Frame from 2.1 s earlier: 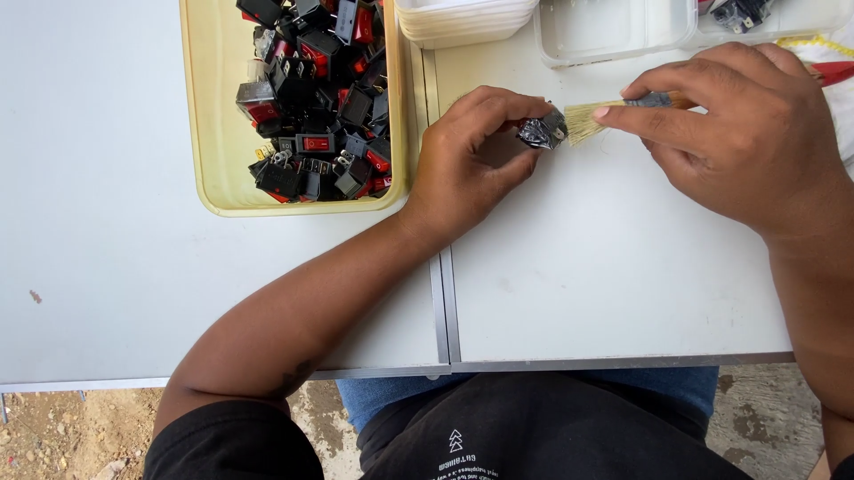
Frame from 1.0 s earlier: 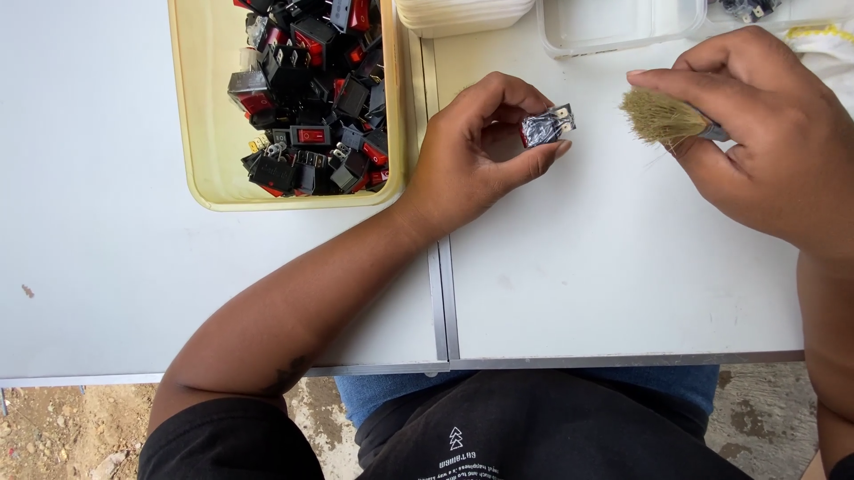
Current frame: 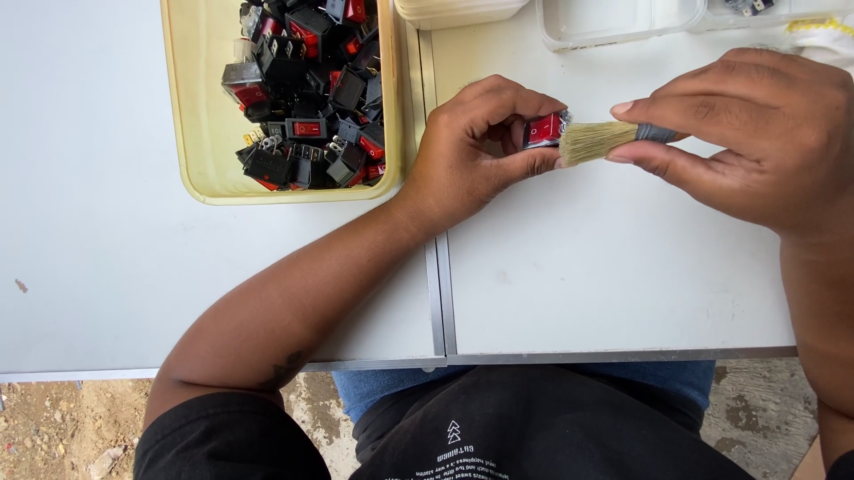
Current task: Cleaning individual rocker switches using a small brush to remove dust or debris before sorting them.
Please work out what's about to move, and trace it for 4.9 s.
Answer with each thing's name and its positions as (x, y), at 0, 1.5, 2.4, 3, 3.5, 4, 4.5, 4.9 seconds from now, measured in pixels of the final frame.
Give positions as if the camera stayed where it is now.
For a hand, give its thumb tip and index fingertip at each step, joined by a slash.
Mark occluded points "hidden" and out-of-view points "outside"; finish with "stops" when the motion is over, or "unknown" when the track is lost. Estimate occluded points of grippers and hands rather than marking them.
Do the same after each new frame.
small wooden-handled brush: (653, 133) (657, 107) (669, 92) (663, 110) (683, 106) (656, 114) (657, 149) (645, 148)
left hand: (568, 162)/(559, 115) (559, 149)/(558, 97) (563, 147)/(557, 102) (565, 151)/(558, 103) (560, 148)/(559, 111) (557, 151)/(558, 116) (530, 150)/(546, 119) (541, 152)/(547, 122)
right hand: (602, 144)/(628, 97) (612, 119)/(640, 80) (621, 106)/(648, 71) (624, 124)/(642, 85) (632, 115)/(650, 82) (616, 133)/(629, 97) (618, 166)/(625, 121) (607, 164)/(616, 121)

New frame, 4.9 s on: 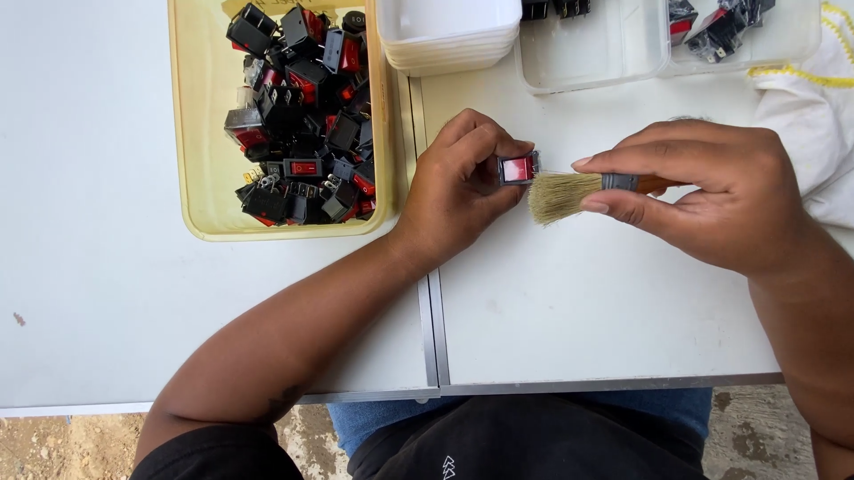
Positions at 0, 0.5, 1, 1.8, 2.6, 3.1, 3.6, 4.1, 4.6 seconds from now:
small wooden-handled brush: (618, 181) (628, 144) (620, 141) (616, 152) (625, 140) (617, 164) (616, 193) (611, 180) (620, 141)
right hand: (584, 195)/(590, 156) (593, 157)/(608, 129) (583, 160)/(596, 128) (580, 166)/(595, 134) (583, 155)/(604, 126) (584, 182)/(594, 146) (579, 203)/(586, 165) (578, 191)/(587, 155) (581, 154)/(600, 128)

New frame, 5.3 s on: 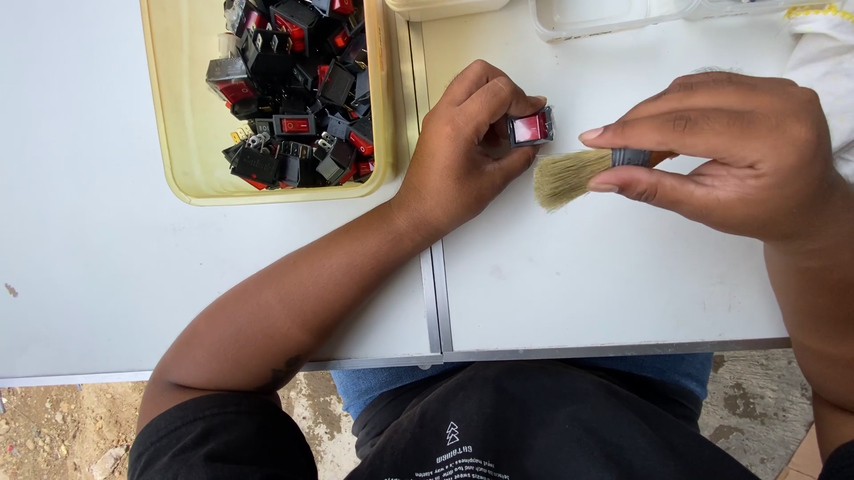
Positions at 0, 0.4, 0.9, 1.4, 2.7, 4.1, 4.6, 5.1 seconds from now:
small wooden-handled brush: (630, 157) (628, 140) (630, 152) (639, 98) (641, 99) (633, 118) (629, 159) (628, 140)
right hand: (590, 171)/(600, 126) (596, 166)/(602, 124) (590, 161)/(595, 118) (598, 116)/(617, 83) (597, 114)/(622, 83) (594, 137)/(608, 97) (588, 174)/(599, 129) (590, 158)/(598, 113)

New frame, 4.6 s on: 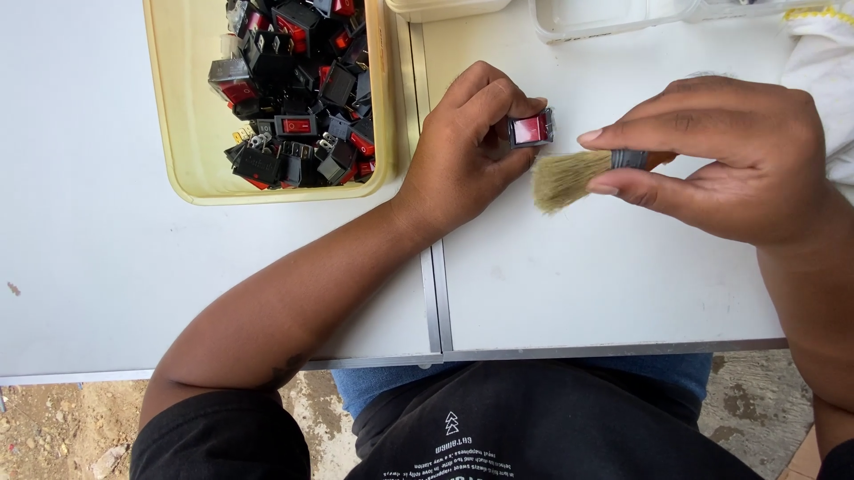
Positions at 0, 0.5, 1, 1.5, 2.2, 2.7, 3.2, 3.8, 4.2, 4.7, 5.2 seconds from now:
small wooden-handled brush: (628, 159) (628, 140) (633, 102) (634, 90) (632, 130) (635, 103) (643, 91) (637, 109) (638, 95) (635, 120) (635, 146)
right hand: (587, 173)/(599, 129) (590, 158)/(598, 113) (594, 116)/(612, 84) (592, 106)/(613, 74) (589, 142)/(605, 101) (596, 119)/(615, 84) (604, 101)/(625, 73) (594, 128)/(613, 91) (595, 114)/(615, 81) (594, 137)/(609, 96) (594, 163)/(605, 118)

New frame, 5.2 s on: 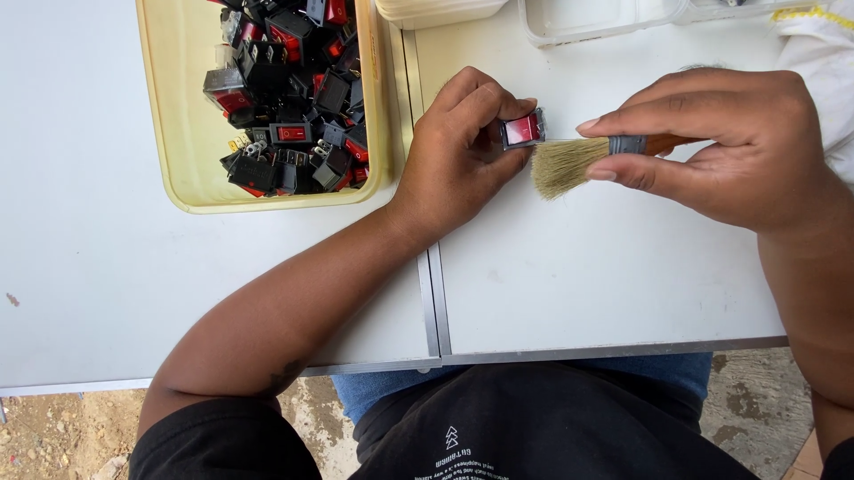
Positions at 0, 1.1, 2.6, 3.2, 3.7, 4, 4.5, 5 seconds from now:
small wooden-handled brush: (626, 145) (632, 96) (662, 87) (659, 94) (653, 92) (614, 138) (639, 106) (637, 104)
left hand: (524, 148)/(524, 122) (522, 149)/(533, 118) (558, 144)/(546, 81) (565, 172)/(531, 108) (555, 155)/(506, 119) stops
right hand: (587, 163)/(595, 118) (588, 104)/(613, 75) (599, 94)/(643, 49) (606, 104)/(638, 60) (593, 99)/(614, 68) (571, 142)/(585, 111) (582, 107)/(601, 84) (587, 110)/(601, 86)

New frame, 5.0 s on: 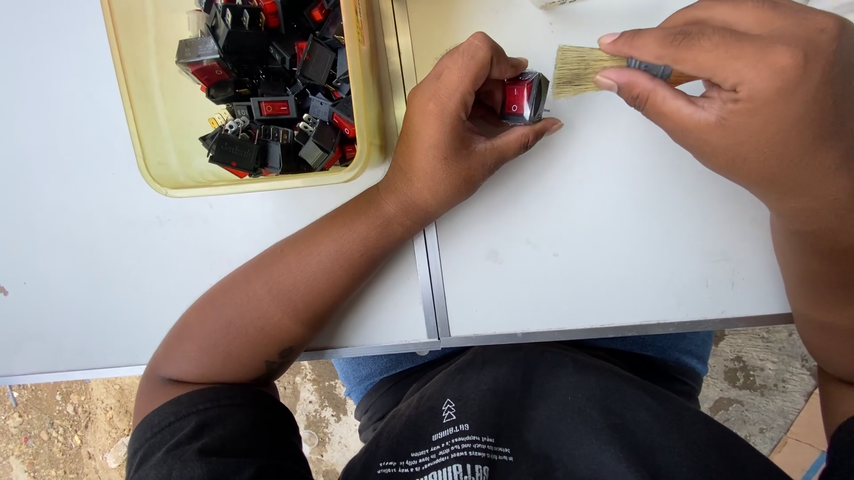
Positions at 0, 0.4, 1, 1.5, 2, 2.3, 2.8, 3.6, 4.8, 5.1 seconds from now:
small wooden-handled brush: (649, 68) (633, 101) (627, 95) (618, 108) (627, 145) (631, 95) (617, 126) (657, 100) (662, 66) (656, 73)
left hand: (556, 128)/(510, 89) (536, 127)/(504, 91) (539, 128)/(508, 98) (536, 130)/(512, 97) (560, 136)/(520, 93) (537, 137)/(518, 96) (547, 130)/(521, 98) (550, 121)/(535, 69) (561, 125)/(538, 66) (561, 127)/(540, 72)
right hand: (592, 77)/(609, 49) (585, 110)/(592, 82) (583, 111)/(588, 80) (580, 127)/(580, 93) (601, 173)/(583, 138) (590, 113)/(589, 81) (583, 146)/(573, 116) (600, 117)/(609, 78) (592, 85)/(623, 56) (585, 92)/(617, 67)

